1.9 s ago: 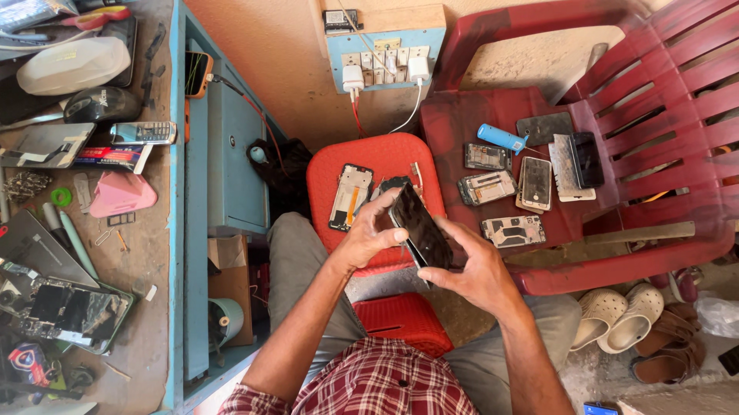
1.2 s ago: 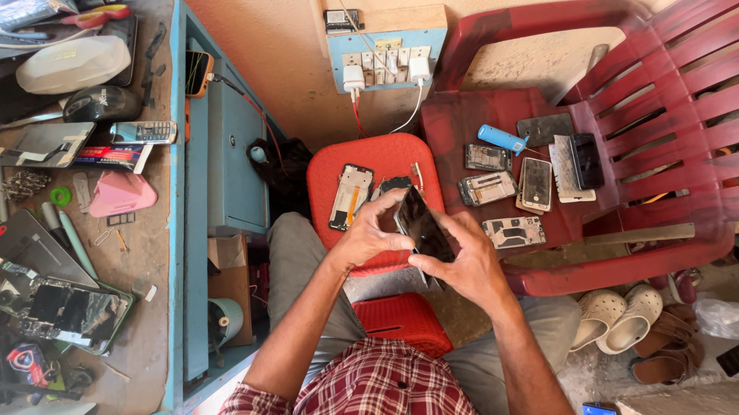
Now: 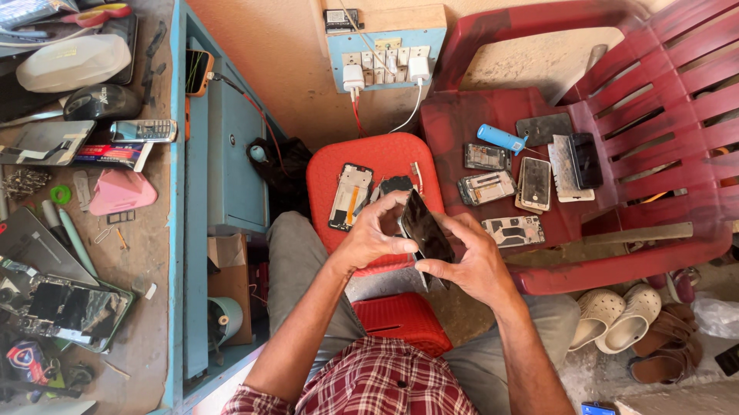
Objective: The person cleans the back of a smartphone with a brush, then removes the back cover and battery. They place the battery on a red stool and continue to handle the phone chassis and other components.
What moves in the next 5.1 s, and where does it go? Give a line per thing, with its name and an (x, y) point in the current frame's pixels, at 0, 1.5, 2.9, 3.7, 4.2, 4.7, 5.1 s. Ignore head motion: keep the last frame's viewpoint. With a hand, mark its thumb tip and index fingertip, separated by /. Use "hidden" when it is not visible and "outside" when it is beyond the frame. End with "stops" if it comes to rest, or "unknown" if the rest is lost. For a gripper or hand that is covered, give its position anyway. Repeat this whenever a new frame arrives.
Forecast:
phone display panel with blue backing: (426, 232) (449, 235) (491, 205) (500, 246) (496, 251) (491, 249) (490, 258)
black and silver phone chassis: (416, 249) (418, 252) (407, 269) (391, 296) (389, 293) (391, 273) (392, 276)
left hand: (415, 249)/(419, 200) (409, 220)/(424, 209) (401, 236)/(435, 232) (398, 289)/(438, 281) (396, 300)/(434, 272) (400, 301)/(428, 241) (389, 308)/(430, 253)
right hand: (418, 268)/(432, 215) (440, 243)/(438, 224) (468, 204)/(502, 220) (486, 244)/(509, 260) (484, 256)/(512, 260) (502, 276)/(485, 226) (511, 290)/(486, 234)

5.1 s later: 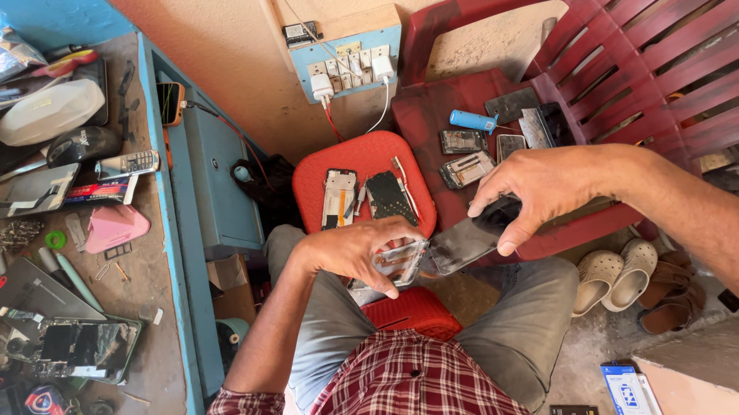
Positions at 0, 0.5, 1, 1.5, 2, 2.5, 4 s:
phone display panel with blue backing: (479, 233) (481, 234) (482, 227) (492, 221) (512, 200) (493, 194) (466, 214)
black and silver phone chassis: (390, 269) (389, 269) (392, 267) (397, 266) (383, 261) (357, 249) (381, 202)
left hand: (392, 300)/(423, 241) (390, 295)/(424, 241) (391, 293)/(418, 234) (393, 290)/(415, 228) (375, 281)/(397, 223) (336, 231)/(361, 214) (386, 179)/(370, 169)
right hand: (504, 259)/(473, 212) (511, 260)/(475, 211) (508, 250)/(477, 203) (517, 239)/(486, 203) (547, 205)/(518, 183) (536, 191)/(472, 190) (461, 232)/(477, 201)

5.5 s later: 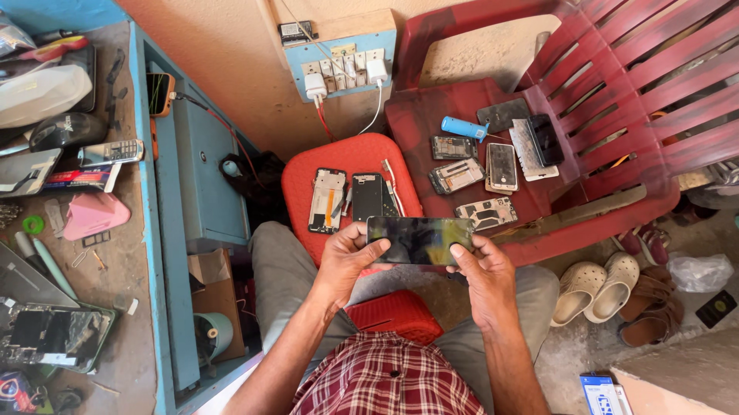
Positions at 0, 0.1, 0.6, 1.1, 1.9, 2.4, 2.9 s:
phone display panel with blue backing: (420, 241) (420, 241) (409, 248) (417, 242) (409, 251) (394, 268) (392, 274)
left hand: (384, 242)/(384, 235) (384, 244)/(384, 235) (391, 281)/(395, 270) (382, 265)/(378, 240) (383, 258)/(391, 253) (369, 245)/(378, 241) (357, 245)/(366, 240)
right hand: (457, 251)/(457, 240) (458, 248)/(458, 239) (439, 250)/(417, 245) (436, 245)/(425, 242) (427, 256)/(418, 254) (411, 275)/(406, 272) (412, 278)/(406, 275)

